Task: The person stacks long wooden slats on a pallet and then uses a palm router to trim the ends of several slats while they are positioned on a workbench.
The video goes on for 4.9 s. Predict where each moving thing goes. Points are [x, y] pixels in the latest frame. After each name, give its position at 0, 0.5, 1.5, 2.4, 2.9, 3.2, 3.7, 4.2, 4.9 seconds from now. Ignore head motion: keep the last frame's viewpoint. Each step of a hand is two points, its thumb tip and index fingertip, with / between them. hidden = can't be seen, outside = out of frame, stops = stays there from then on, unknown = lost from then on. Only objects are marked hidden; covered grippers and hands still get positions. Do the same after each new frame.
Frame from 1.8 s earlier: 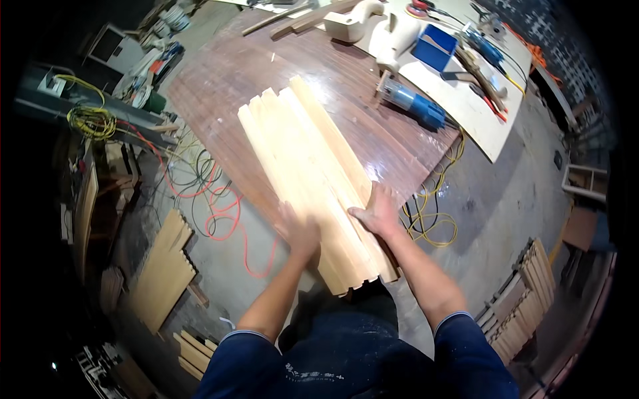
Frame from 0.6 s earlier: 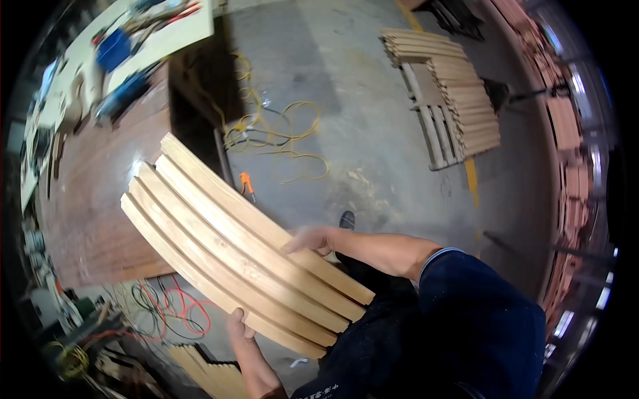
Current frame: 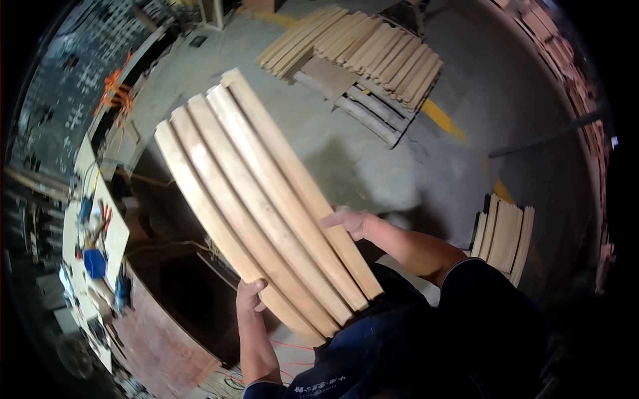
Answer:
bundle of curved pale wooden slats: [268, 211] [352, 88] [382, 41] [372, 50] [359, 45] [359, 44] [359, 49] [353, 47] [351, 43]
left hand: [260, 283]/[265, 262] [317, 132]/[325, 132] [365, 50]/[366, 57] [360, 40]/[358, 37] [353, 61]/[337, 60] [352, 57]/[337, 58] [332, 55]/[341, 59] [333, 54]/[340, 61] [328, 52]/[336, 55]
right hand: [317, 224]/[308, 222] [380, 145]/[367, 148] [395, 61]/[390, 65] [394, 57]/[399, 57] [359, 76]/[355, 66] [362, 69]/[359, 61] [360, 75]/[361, 84] [365, 59]/[358, 61] [355, 53]/[347, 57]

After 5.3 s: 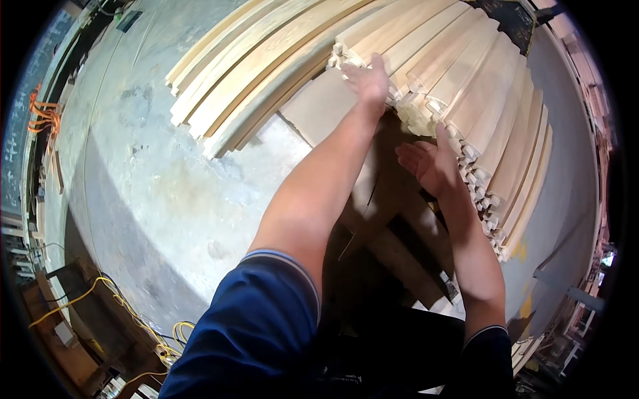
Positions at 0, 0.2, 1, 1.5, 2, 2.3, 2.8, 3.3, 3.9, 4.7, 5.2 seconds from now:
left hand: [378, 54]/[345, 67] [386, 65]/[347, 70] [347, 79]/[336, 50] [350, 82]/[353, 59] [352, 87]/[353, 58] [353, 88]/[353, 58] [359, 88]/[357, 65] [375, 83]/[377, 86] [377, 84]/[377, 89] [382, 95]/[381, 94] [416, 90]/[412, 73]
right hand: [440, 122]/[414, 144] [418, 159]/[403, 164] [412, 230]/[415, 227] unknown

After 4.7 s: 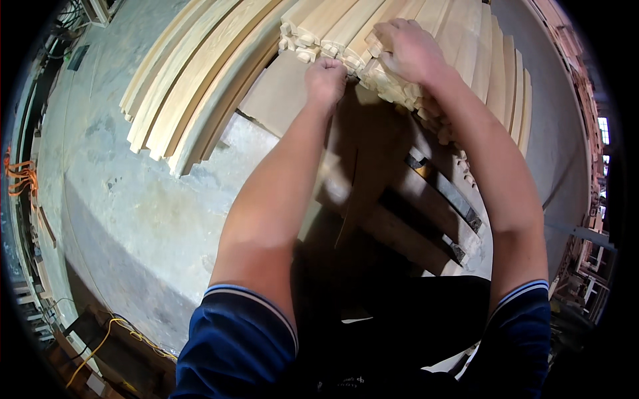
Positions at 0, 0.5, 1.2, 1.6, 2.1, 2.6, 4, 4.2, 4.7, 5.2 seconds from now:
left hand: [343, 68]/[341, 67] [377, 55]/[370, 38] [367, 66]/[369, 49] [370, 75]/[389, 52] [373, 77]/[390, 55] [373, 77]/[390, 54] [386, 91]/[385, 97] [386, 94]/[381, 99] [413, 82]/[398, 94] [397, 98]/[395, 113]
right hand: [389, 44]/[381, 29] [411, 58]/[408, 41] [415, 149]/[415, 135] [415, 165]/[414, 153] [409, 170]/[407, 158] [406, 173]/[405, 160] [410, 178]/[406, 169] [413, 181]/[411, 173] [406, 170]/[404, 161] [408, 169]/[408, 158]

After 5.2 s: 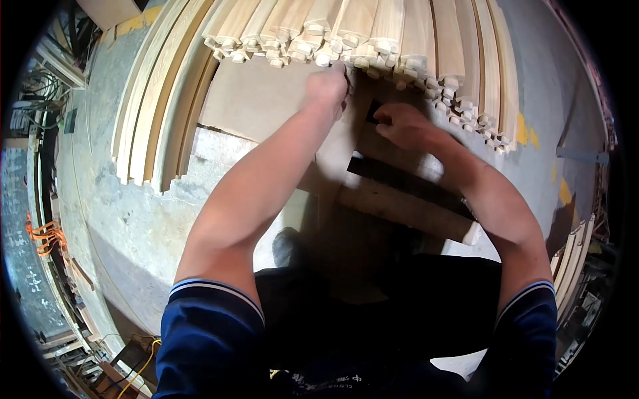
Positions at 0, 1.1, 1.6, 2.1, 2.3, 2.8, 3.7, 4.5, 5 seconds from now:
left hand: [340, 61]/[345, 76] [365, 39]/[365, 55] [362, 37]/[363, 48] [364, 37]/[362, 53] [365, 33]/[368, 50] [377, 51]/[373, 61] [370, 51]/[375, 67] [371, 54]/[374, 66] [373, 57]/[376, 66]
right hand: [379, 128]/[377, 117] [399, 147]/[395, 136] [410, 207]/[407, 199] [417, 201]/[412, 189] [422, 210]/[418, 197] stops

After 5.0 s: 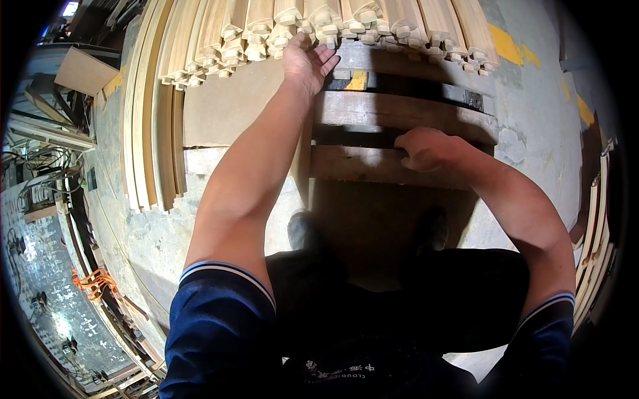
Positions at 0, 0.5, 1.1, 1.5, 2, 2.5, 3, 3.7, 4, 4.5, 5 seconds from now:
left hand: [300, 32]/[316, 39] [300, 33]/[316, 39] [323, 34]/[297, 46] [326, 31]/[323, 34] [314, 17]/[331, 29] [324, 15]/[334, 29] [342, 29]/[352, 42] [341, 32]/[356, 44] [342, 30]/[363, 45] [342, 32]/[356, 44] [345, 31]/[358, 42]
right hand: [407, 161]/[403, 150] [408, 162]/[401, 152] [408, 161]/[402, 152] [409, 162]/[403, 153] [381, 48]/[380, 14] [370, 48]/[369, 9] [385, 71]/[386, 57] [391, 94]/[385, 70] [383, 83]/[374, 51] [389, 83]/[373, 48] [389, 85]/[371, 51]

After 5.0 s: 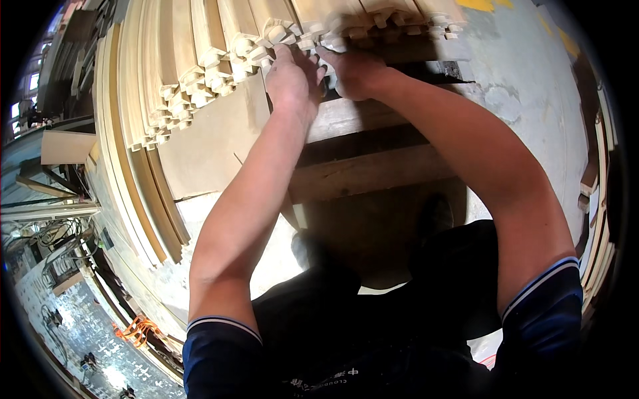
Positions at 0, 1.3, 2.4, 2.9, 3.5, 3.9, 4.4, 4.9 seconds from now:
left hand: [280, 44]/[299, 50] [311, 30]/[325, 33] [323, 34]/[326, 39] [323, 31]/[332, 36] [320, 32]/[327, 37] [346, 32]/[351, 37] [339, 33]/[344, 38] [345, 30]/[354, 33]
right hand: [349, 82]/[320, 50] [359, 79]/[337, 41] [329, 18]/[331, 38] [360, 72]/[352, 37] [384, 78]/[373, 62] [384, 81]/[377, 65] [387, 68]/[382, 40] [363, 26]/[363, 42]

